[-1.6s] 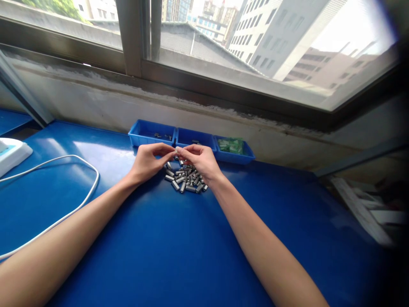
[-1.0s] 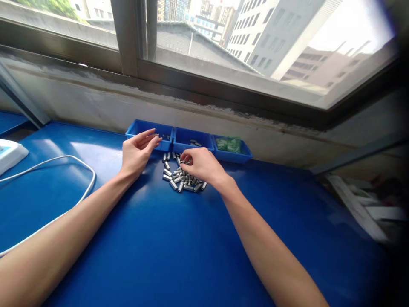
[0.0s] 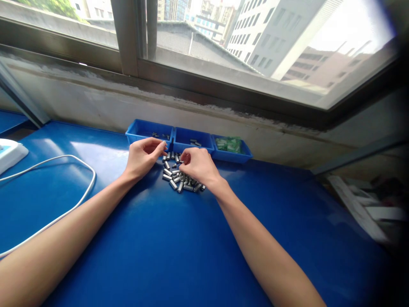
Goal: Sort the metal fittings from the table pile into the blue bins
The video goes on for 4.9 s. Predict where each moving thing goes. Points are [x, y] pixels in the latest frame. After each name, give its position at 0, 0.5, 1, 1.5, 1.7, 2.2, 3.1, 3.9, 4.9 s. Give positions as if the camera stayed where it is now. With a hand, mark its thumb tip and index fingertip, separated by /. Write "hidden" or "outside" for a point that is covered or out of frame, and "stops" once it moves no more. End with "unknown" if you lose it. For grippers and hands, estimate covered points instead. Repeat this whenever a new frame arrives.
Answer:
small metal fitting: [181, 165] [177, 153] [174, 152] [161, 139] [156, 135] hidden hidden hidden hidden
small metal fitting: hidden hidden hidden hidden hidden hidden [181, 151] [154, 136] hidden
left hand: [168, 143]/[167, 147] [175, 151]/[173, 150] [178, 156]/[175, 151] [168, 143]/[161, 140] [162, 138]/[157, 133] [166, 143]/[166, 140] [176, 155]/[177, 148] [159, 135]/[158, 137] [168, 142]/[166, 146]
right hand: [185, 165]/[180, 162] [177, 154]/[178, 150] [172, 151]/[179, 147] [183, 155]/[180, 155] [183, 161]/[180, 160] [185, 160]/[180, 161] [183, 150]/[186, 145] [179, 165]/[176, 162] [182, 165]/[175, 161]

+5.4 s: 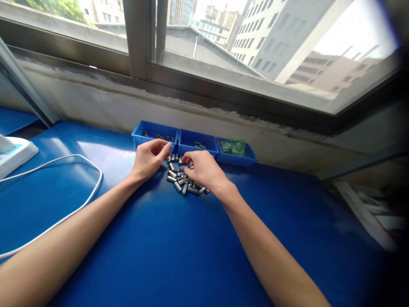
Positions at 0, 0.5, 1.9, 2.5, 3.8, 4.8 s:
small metal fitting: hidden hidden [180, 164] [188, 151] [164, 136] hidden
left hand: [174, 144]/[172, 149] [179, 153]/[178, 157] [176, 149]/[176, 153] [181, 155]/[180, 152] [168, 139]/[163, 131] [176, 149]/[177, 146]
right hand: [187, 168]/[181, 165] [190, 169]/[183, 168] [183, 166]/[177, 164] [185, 150]/[186, 152] [186, 162]/[182, 158] [185, 148]/[187, 147]

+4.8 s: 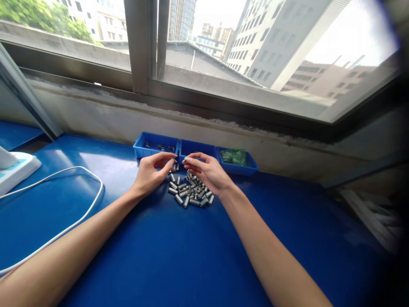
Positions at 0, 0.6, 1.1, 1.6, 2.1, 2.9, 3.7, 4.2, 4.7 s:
small metal fitting: [185, 160] [171, 154] hidden hidden hidden hidden hidden hidden hidden
small metal fitting: hidden hidden hidden hidden [181, 170] [168, 153] hidden hidden hidden
small metal fitting: hidden hidden hidden hidden hidden hidden [187, 170] [187, 162] [173, 157]
left hand: [177, 161]/[177, 157] [175, 156]/[173, 156] [164, 145]/[165, 150] [167, 147]/[169, 153] [169, 149]/[171, 154] [174, 156]/[168, 150] [174, 157]/[173, 154] [182, 168]/[183, 159] [177, 161]/[173, 156]
right hand: [185, 160]/[188, 158] [185, 161]/[186, 162] [191, 171]/[183, 168] [187, 174]/[181, 175] [181, 171]/[184, 168] [184, 165]/[185, 164] [189, 171]/[183, 171] [187, 162]/[192, 158] [186, 163]/[187, 162]

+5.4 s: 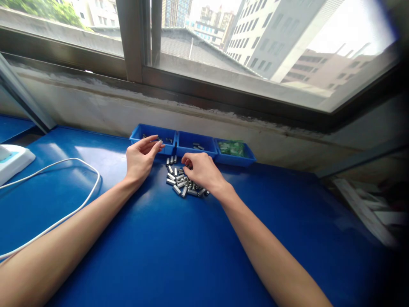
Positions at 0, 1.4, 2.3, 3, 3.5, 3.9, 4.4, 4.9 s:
small metal fitting: hidden hidden [183, 157] [179, 155] [165, 144] hidden hidden hidden
left hand: [165, 142]/[160, 136] [172, 147]/[169, 146] [176, 152]/[174, 152] [181, 160]/[180, 154] [170, 146]/[167, 143] [169, 145]/[166, 136] [171, 147]/[171, 143] [172, 150]/[172, 145]
right hand: [187, 167]/[182, 165] [185, 158]/[185, 155] [183, 159]/[182, 157] [180, 154]/[185, 151] [182, 165]/[179, 164] [182, 169]/[177, 170] [181, 159]/[178, 157] [182, 155]/[183, 150]

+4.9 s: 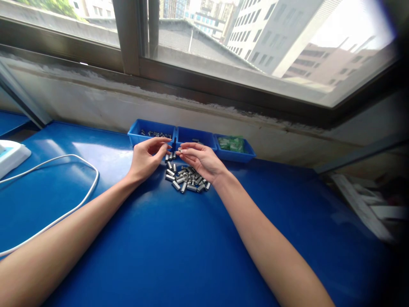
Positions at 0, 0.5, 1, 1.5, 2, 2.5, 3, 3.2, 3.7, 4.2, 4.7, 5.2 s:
small metal fitting: [178, 152] [178, 151] [170, 143] hidden hidden hidden hidden hidden hidden hidden hidden hidden
small metal fitting: hidden hidden hidden hidden hidden [182, 164] [178, 153] [179, 152] [170, 143] hidden hidden hidden
left hand: [171, 145]/[171, 141] [181, 156]/[180, 149] [174, 147]/[170, 143] [165, 139]/[163, 131] [166, 144]/[168, 140] [165, 145]/[169, 142] [173, 150]/[175, 146] [179, 155]/[179, 150] [173, 146]/[170, 143] [171, 143]/[168, 140] [179, 165]/[183, 164] [170, 160]/[178, 155]
right hand: [182, 151]/[182, 145] [178, 149]/[180, 145] [179, 148]/[179, 147] [182, 155]/[179, 155] [184, 166]/[179, 162] [184, 164]/[179, 160] [181, 151]/[183, 144] [180, 151]/[181, 144] [180, 149]/[180, 142] [183, 151]/[182, 147] [192, 166]/[188, 167] [180, 177]/[178, 176]

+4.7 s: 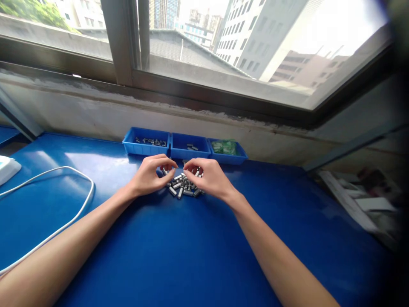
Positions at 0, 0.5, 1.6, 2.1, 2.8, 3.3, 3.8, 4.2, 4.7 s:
small metal fitting: hidden hidden hidden hidden hidden [177, 158] [174, 158] [171, 158] [156, 143]
left hand: [174, 171]/[178, 170] [165, 166]/[173, 161] [163, 160]/[169, 159] [164, 161]/[169, 161] [163, 161]/[169, 161] [165, 160]/[170, 159] [175, 164]/[173, 158] [175, 161]/[170, 159] [160, 146]/[156, 142]
right hand: [187, 171]/[183, 172] [176, 182]/[174, 182] [184, 171]/[178, 171] [179, 174]/[172, 173] [179, 175]/[174, 175] [176, 156]/[179, 155] [173, 155]/[176, 157] [171, 156]/[171, 158] [176, 175]/[175, 174]

